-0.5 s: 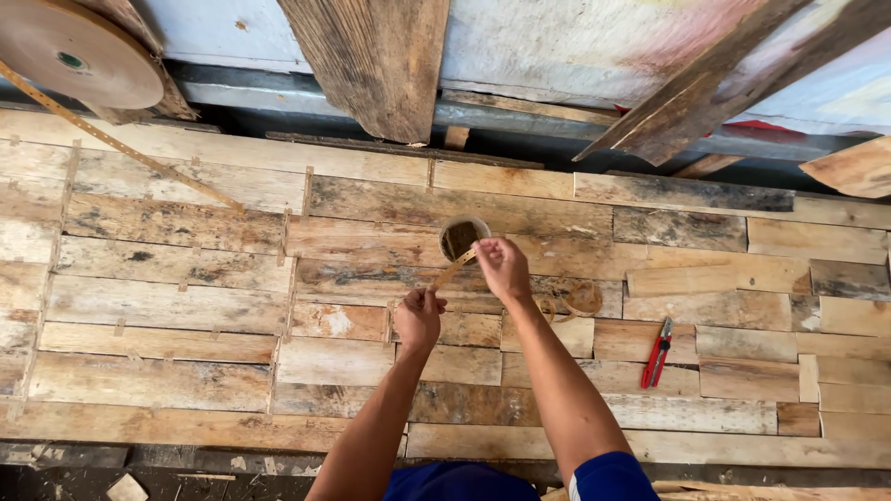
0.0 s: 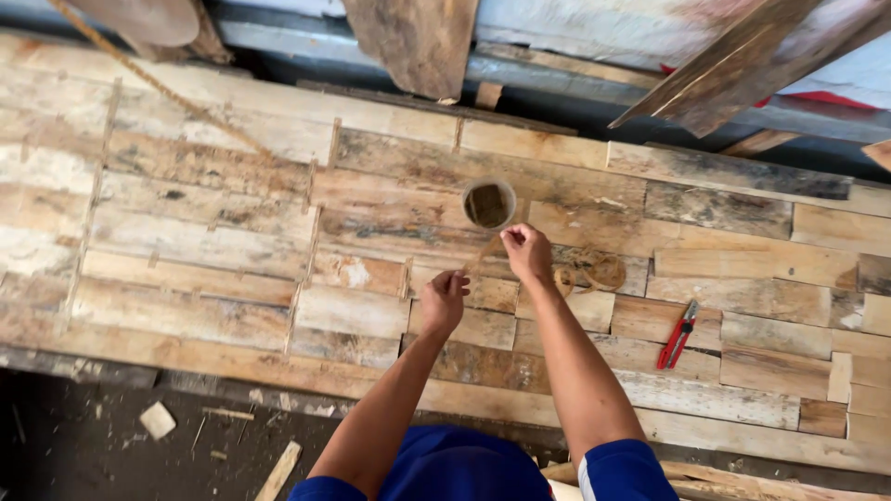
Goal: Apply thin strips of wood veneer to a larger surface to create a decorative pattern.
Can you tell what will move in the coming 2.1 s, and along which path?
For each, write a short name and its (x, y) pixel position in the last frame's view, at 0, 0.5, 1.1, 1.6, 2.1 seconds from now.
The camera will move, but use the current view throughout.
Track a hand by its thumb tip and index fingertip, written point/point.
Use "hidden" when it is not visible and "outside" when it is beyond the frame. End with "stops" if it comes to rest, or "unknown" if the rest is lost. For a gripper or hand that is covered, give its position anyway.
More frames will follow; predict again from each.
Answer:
short thin strip of tan veneer tape: (482, 255) (473, 300) (417, 329) stops
left hand: (458, 272)/(464, 274) (458, 326)/(457, 328) (411, 361)/(411, 366) stops
right hand: (502, 231)/(505, 232) (490, 273)/(495, 272) (421, 301)/(426, 299) stops

